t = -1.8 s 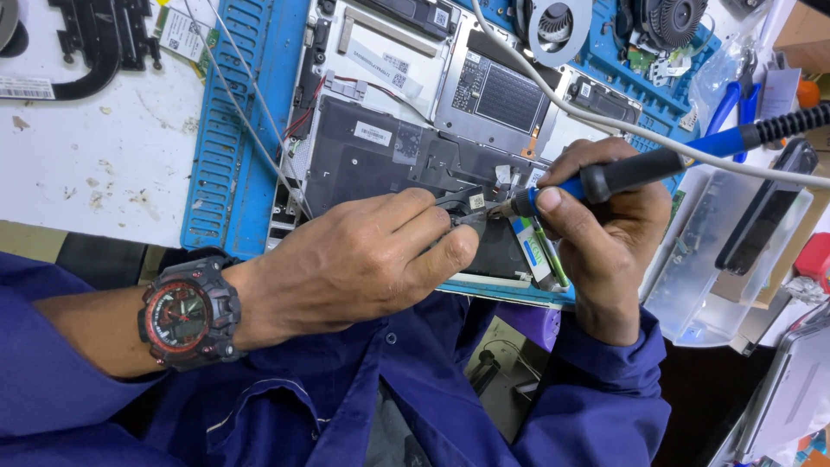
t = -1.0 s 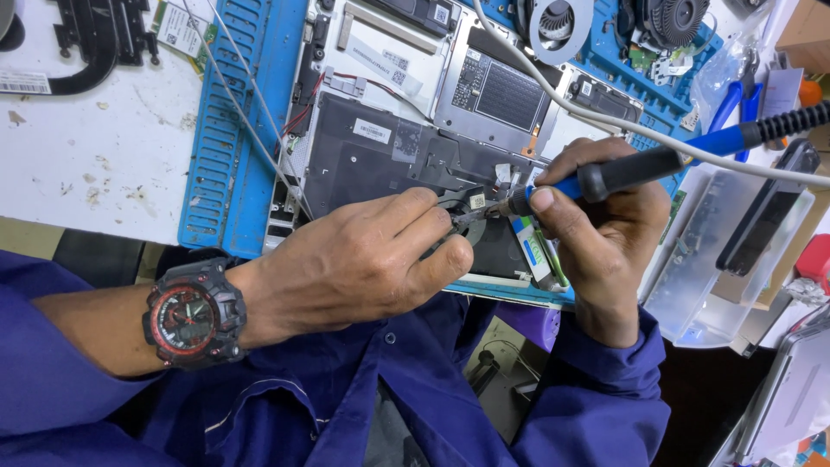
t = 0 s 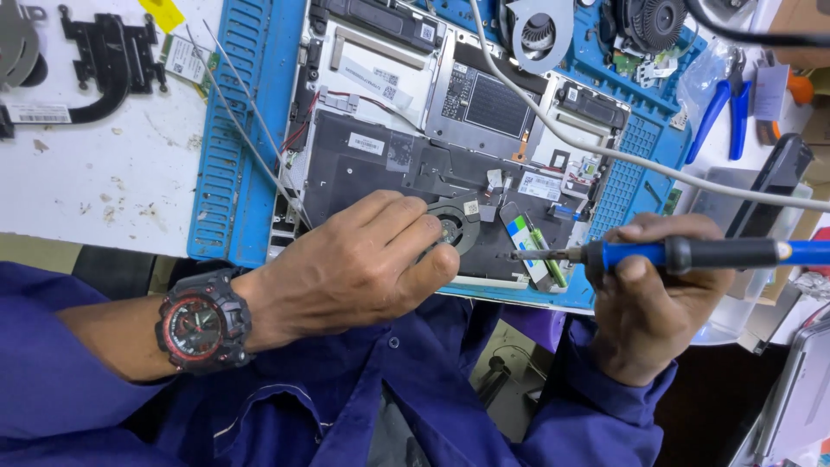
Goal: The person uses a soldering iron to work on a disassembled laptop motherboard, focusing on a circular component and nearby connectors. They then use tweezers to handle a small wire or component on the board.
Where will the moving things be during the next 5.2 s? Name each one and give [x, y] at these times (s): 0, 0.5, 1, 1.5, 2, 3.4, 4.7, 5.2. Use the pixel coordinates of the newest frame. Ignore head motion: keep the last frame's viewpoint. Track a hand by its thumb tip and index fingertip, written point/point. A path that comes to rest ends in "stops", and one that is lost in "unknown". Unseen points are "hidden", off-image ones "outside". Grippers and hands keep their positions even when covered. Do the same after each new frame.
blue and black soldering iron: [694, 254] [637, 313] [590, 338] [562, 339] [556, 338] [561, 346] [653, 295] [654, 283]
thin solder wire: hidden hidden hidden hidden hidden hidden [287, 376] [308, 363]
left hand: [442, 247]/[436, 258] [444, 246]/[442, 256] [445, 248]/[446, 255] [446, 255]/[443, 261] [448, 254]/[440, 265] [452, 260]/[437, 267] [410, 236]/[431, 242] [405, 229]/[429, 236]
right hand: [628, 259]/[638, 241] [581, 299]/[602, 293] [529, 308]/[556, 299] [508, 308]/[520, 302] [502, 308]/[513, 303] [500, 312]/[509, 306] [597, 271]/[603, 258] [612, 258]/[621, 248]

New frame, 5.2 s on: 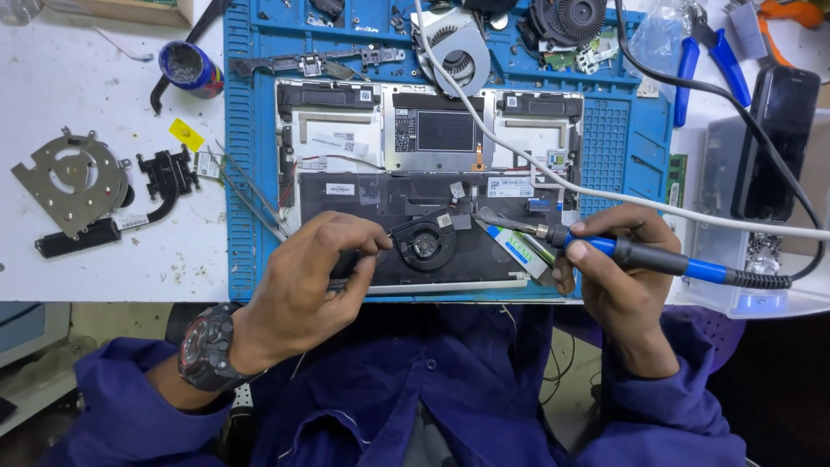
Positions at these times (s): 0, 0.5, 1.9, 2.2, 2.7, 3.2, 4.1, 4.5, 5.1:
blue and black soldering iron: [628, 254] [619, 260] [571, 203] [559, 204] [546, 207] [544, 215] [549, 220] stops
left hand: [371, 250]/[381, 250] [376, 244]/[395, 239] [424, 290]/[440, 212] [419, 288]/[439, 214] [418, 281]/[437, 210] [416, 278]/[435, 212] stops
right hand: [578, 239]/[588, 229] [559, 252]/[566, 239] [522, 227]/[529, 217] [511, 224]/[515, 214] [502, 223]/[505, 214] [499, 232]/[506, 221] [505, 232]/[511, 219] [502, 235]/[510, 224] [508, 236]/[516, 225]

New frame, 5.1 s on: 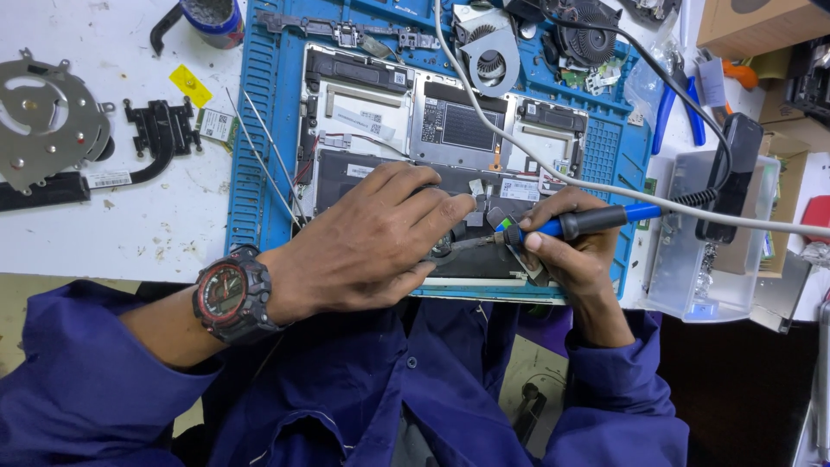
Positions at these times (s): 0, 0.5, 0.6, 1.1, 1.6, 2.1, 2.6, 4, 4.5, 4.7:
blue and black soldering iron: [571, 226] [617, 250] [613, 273] [564, 337] [551, 347] [550, 347] [565, 341] [652, 284] [649, 282] [637, 285]
small round black fan housing: [441, 244] [439, 243] [438, 244] [436, 242] [437, 242] [435, 241] [435, 242] [459, 244] stops
left hand: [434, 267]/[470, 203] [436, 272]/[466, 198] [436, 274]/[464, 199] [435, 271]/[460, 196] [436, 270]/[458, 196] [437, 272]/[459, 194] [435, 269]/[460, 194] [440, 270]/[479, 218] [429, 262]/[492, 218] [450, 274]/[479, 209]
right hand: [526, 234]/[533, 224] [562, 256]/[571, 248] [557, 272]/[565, 262] [513, 315]/[519, 301] [504, 319]/[509, 305] [506, 319]/[510, 307] [516, 313]/[525, 301] [612, 279]/[610, 274] [612, 279]/[603, 270] [581, 284]/[598, 278]

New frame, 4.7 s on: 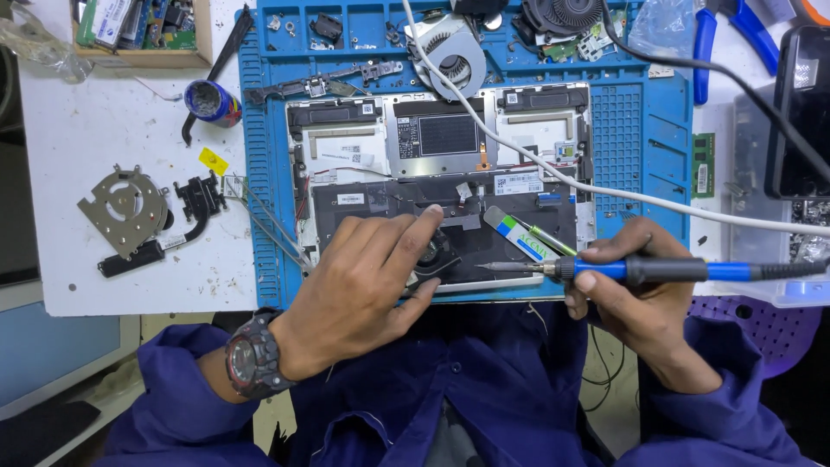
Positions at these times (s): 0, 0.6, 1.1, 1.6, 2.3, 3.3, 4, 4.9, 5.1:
blue and black soldering iron: [643, 270] [574, 272] [566, 278] stops
left hand: [434, 281]/[439, 215] [443, 271]/[431, 225] [442, 272]/[428, 228] stops
right hand: [576, 276]/[597, 267] [521, 267]/[538, 264] [516, 271]/[526, 264] stops

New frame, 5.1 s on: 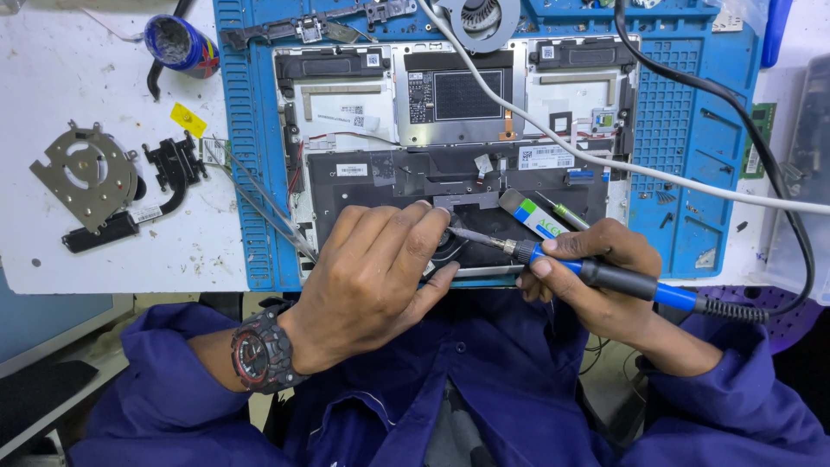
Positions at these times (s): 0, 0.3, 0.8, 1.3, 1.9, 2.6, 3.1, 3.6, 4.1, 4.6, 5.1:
blue and black soldering iron: [597, 272] [596, 272] [595, 272] [602, 270] [619, 264] [626, 280] [594, 277] [591, 278] [588, 279] [629, 280] [697, 243]
left hand: [456, 258]/[445, 215] [456, 257]/[444, 213] [456, 257]/[445, 216] [456, 257]/[445, 215] [456, 259]/[442, 217] [446, 251]/[433, 211] [446, 251]/[434, 211] [446, 252]/[433, 210] [446, 252]/[434, 210] [446, 255]/[433, 212] [457, 275]/[460, 232]
right hand: [538, 262]/[552, 252] [538, 261]/[552, 251] [536, 263]/[550, 253] [542, 258]/[556, 249] [560, 249]/[580, 244] [566, 267]/[574, 254] [536, 264]/[545, 254] [531, 266]/[541, 256] [529, 268]/[541, 256] [568, 269]/[581, 251] [625, 224]/[640, 218]

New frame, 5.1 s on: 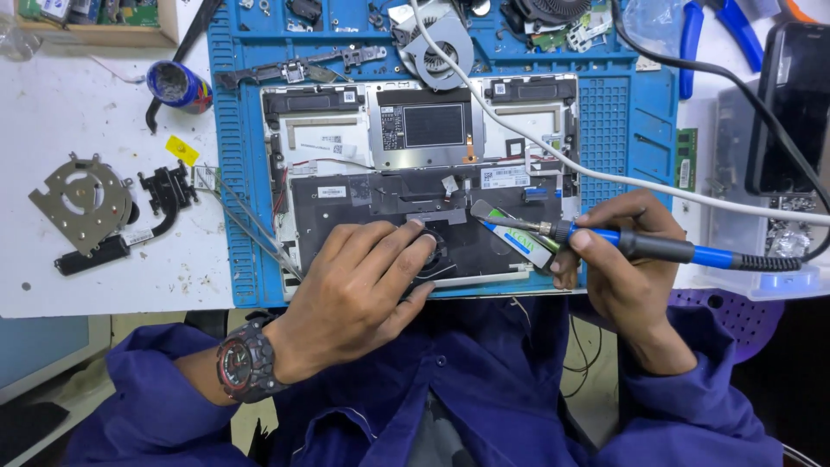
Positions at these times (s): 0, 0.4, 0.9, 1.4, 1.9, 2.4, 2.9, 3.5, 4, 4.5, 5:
blue and black soldering iron: [633, 244] [643, 244] [636, 244] [537, 391] [264, 404] [375, 337] [371, 327] [370, 322] [379, 321] stops
thin solder wire: hidden [301, 375] [290, 377] [226, 429] [201, 427] hidden hidden [241, 277] [241, 281] [238, 283] [251, 280]
left hand: [431, 283]/[431, 242] [371, 242]/[375, 216] [330, 239]/[356, 234] [188, 315]/[191, 306] [199, 311]/[201, 307] [209, 301]/[216, 302] [227, 290]/[230, 285] [229, 287]/[231, 284] [216, 291]/[231, 287] [219, 299]/[231, 293] [241, 291]/[244, 284]
right hand: [574, 231]/[586, 225] [580, 230]/[594, 227] [574, 235]/[586, 230] [464, 374]/[469, 342] [202, 356]/[199, 355] [332, 313]/[348, 309] [330, 310]/[335, 306] [320, 306]/[327, 300] [327, 305]/[334, 298] stops

